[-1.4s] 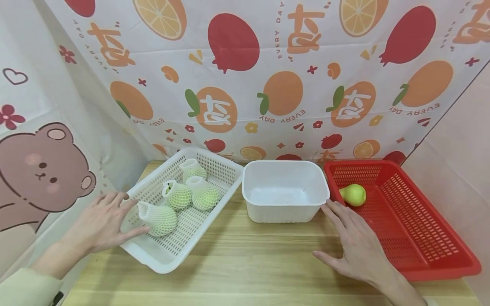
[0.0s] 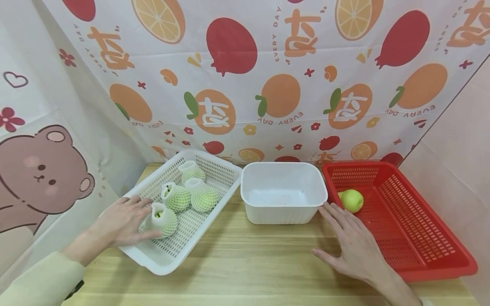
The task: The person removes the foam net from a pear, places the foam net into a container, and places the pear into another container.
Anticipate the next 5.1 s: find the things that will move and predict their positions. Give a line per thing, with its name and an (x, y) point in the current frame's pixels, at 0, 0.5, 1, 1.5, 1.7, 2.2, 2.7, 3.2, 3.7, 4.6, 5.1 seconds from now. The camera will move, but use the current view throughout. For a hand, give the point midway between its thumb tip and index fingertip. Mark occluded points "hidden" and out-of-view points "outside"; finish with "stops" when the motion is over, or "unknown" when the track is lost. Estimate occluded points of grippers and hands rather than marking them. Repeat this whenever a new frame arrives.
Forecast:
green pear: (162, 223) (164, 223) (165, 226) (168, 226) (169, 226) (172, 226) (174, 226) (174, 226) (173, 222) (185, 217) (202, 223)
white foam net: (161, 219) (166, 221) (170, 222) (174, 222) (175, 222) (179, 222) (182, 222) (182, 223) (182, 218) (193, 212) (209, 217)
left hand: (144, 225) (152, 227) (158, 227) (162, 228) (161, 229) (160, 229) (160, 228) (157, 228) (156, 224) (169, 221) (186, 227)

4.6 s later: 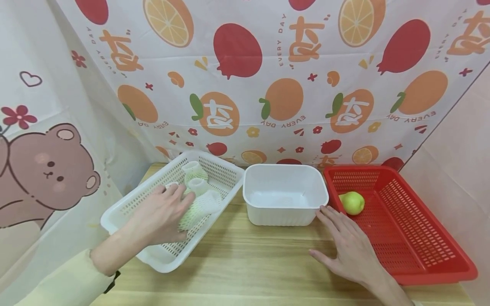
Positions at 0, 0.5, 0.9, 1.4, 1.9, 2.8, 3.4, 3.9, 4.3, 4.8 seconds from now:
green pear: (190, 215) (206, 221) (215, 227) (227, 236) (237, 244) (249, 249) (258, 251) (263, 253) (266, 253) (268, 254)
white foam net: (199, 208) (214, 214) (222, 219) (235, 227) (244, 236) (253, 246) (259, 251) (263, 253) (266, 253) (268, 254)
left hand: (172, 219) (189, 226) (198, 229) (214, 236) (227, 240) (239, 248) (249, 253) (254, 255) stops
right hand: (301, 232) (298, 233) (295, 233) (286, 234) (278, 238) (266, 245) (258, 251) (257, 253) stops

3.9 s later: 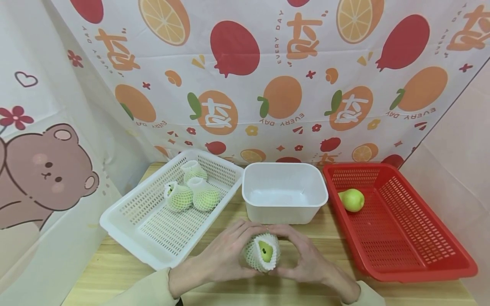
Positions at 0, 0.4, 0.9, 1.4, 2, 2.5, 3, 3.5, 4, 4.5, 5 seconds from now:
green pear: (262, 252) (265, 252) (267, 253) (274, 253) (286, 251) (288, 250) (284, 251) (277, 252) (272, 254) (269, 257) (265, 254)
white foam net: (262, 252) (265, 252) (267, 253) (273, 252) (279, 251) (279, 252) (275, 253) (270, 255) (267, 257) (265, 258) (262, 256)
left hand: (253, 254) (254, 254) (254, 256) (247, 254) (240, 252) (245, 256) (253, 255) (258, 255) (260, 255) (261, 257) (253, 256)
right hand: (256, 252) (256, 253) (257, 255) (263, 254) (273, 255) (276, 256) (271, 258) (264, 262) (259, 261) (256, 266) (261, 265)

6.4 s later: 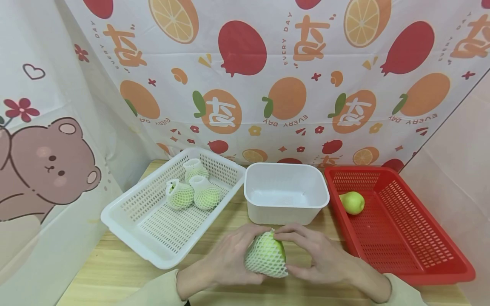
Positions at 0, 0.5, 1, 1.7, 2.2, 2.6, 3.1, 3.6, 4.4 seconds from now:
green pear: (267, 254) (270, 254) (274, 254) (285, 249) (303, 243) (313, 241) (320, 243) stops
white foam net: (265, 256) (267, 256) (270, 255) (270, 252) (265, 247) (260, 231) (266, 215) (282, 193) (284, 177)
left hand: (256, 254) (257, 253) (260, 251) (257, 251) (252, 247) (249, 230) (254, 215) (272, 194) (273, 178)
right hand: (266, 254) (262, 256) (264, 256) (276, 251) (293, 245) (304, 244) (310, 246) stops

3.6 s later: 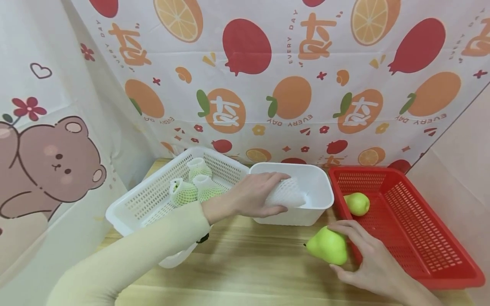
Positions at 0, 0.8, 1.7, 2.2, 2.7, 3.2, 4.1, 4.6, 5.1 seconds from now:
green pear: (328, 246) (328, 246) (336, 240) (346, 230) (360, 221) (376, 219) (375, 222) (369, 223) (366, 223)
white foam net: (286, 194) (288, 178) (278, 186) (276, 189) stops
left hand: (275, 195) (276, 178) (269, 178) (265, 188) (252, 205) (236, 213) (228, 231) (226, 234) (225, 234)
right hand: (318, 249) (317, 250) (323, 243) (335, 234) (349, 224) (364, 222) (360, 225) (351, 227) (349, 227)

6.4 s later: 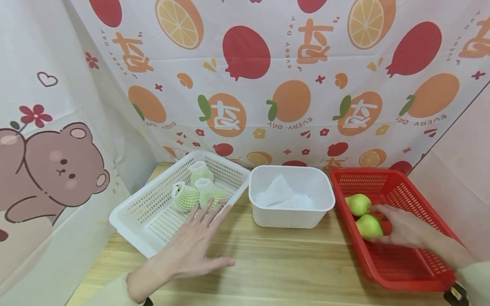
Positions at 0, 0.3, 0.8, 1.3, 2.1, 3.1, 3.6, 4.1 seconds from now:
left hand: (220, 233) (212, 228) (197, 223) (183, 215) (165, 202) (164, 189) (165, 189) (167, 193)
right hand: (358, 228) (358, 220) (349, 218) (331, 224) (308, 235) stops

